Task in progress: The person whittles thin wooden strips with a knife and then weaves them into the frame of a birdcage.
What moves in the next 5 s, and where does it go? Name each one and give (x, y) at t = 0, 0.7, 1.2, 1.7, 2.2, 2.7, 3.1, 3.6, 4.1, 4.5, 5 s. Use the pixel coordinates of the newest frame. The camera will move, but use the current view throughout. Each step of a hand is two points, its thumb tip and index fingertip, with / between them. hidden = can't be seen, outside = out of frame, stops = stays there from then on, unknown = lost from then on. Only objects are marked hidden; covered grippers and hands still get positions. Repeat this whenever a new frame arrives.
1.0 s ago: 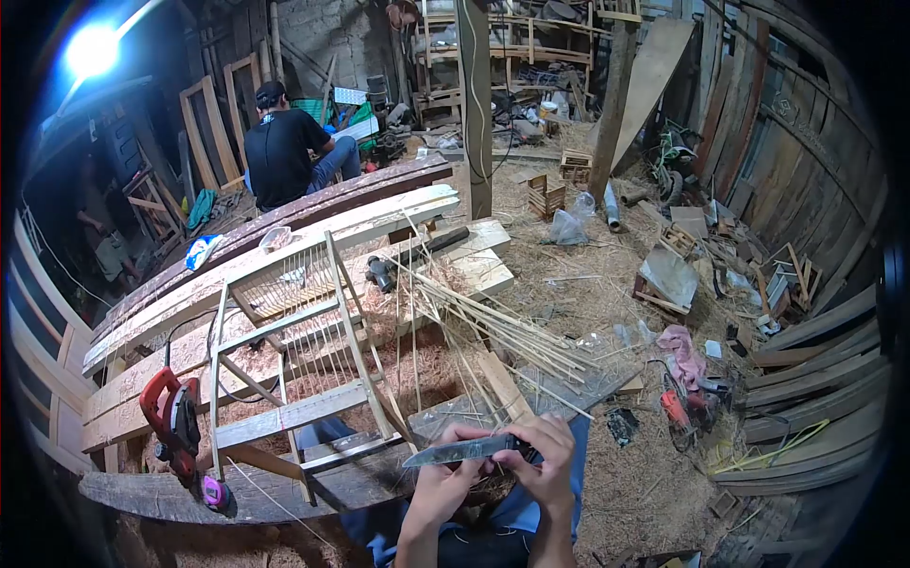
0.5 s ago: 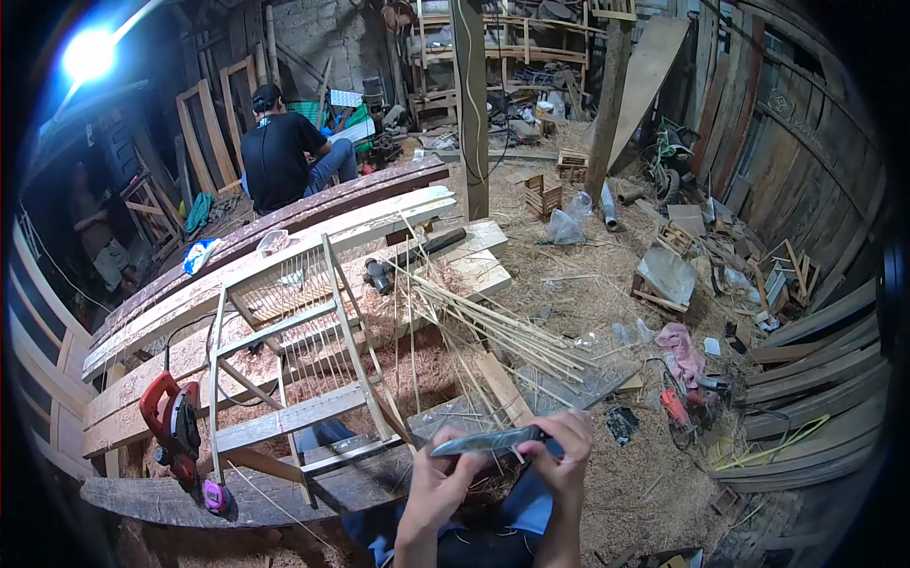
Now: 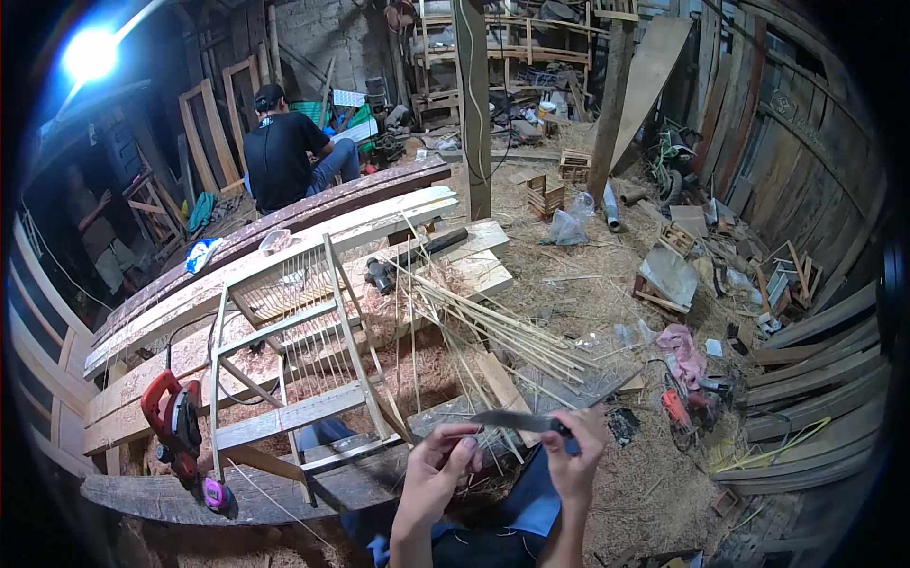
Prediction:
knife with black handle: (529, 422) (478, 446) (500, 442) (528, 419) (479, 448) (576, 394) (490, 443) (482, 450) (572, 403) (479, 443) (561, 396)
thin wooden strip: (473, 439) (472, 463) (473, 458) (475, 437) (472, 463) (475, 454) (468, 459) (468, 466) (477, 434) (470, 458) (477, 441)
left hand: (473, 438)/(476, 424) (481, 442)/(487, 424) (484, 445)/(492, 425) (468, 434)/(479, 424) (481, 445)/(485, 429) (474, 456)/(484, 441) (478, 442)/(486, 422) (488, 448)/(492, 428) (480, 436)/(487, 420) (481, 440)/(486, 425) (479, 440)/(486, 429)
right hand: (534, 431)/(552, 414) (486, 455)/(505, 428) (510, 444)/(529, 426) (534, 426)/(550, 412) (487, 454)/(508, 428) (579, 402)/(590, 399) (498, 447)/(517, 427) (492, 453)/(510, 429) (574, 410)/(585, 405) (487, 447)/(505, 425) (569, 405)/(580, 402)

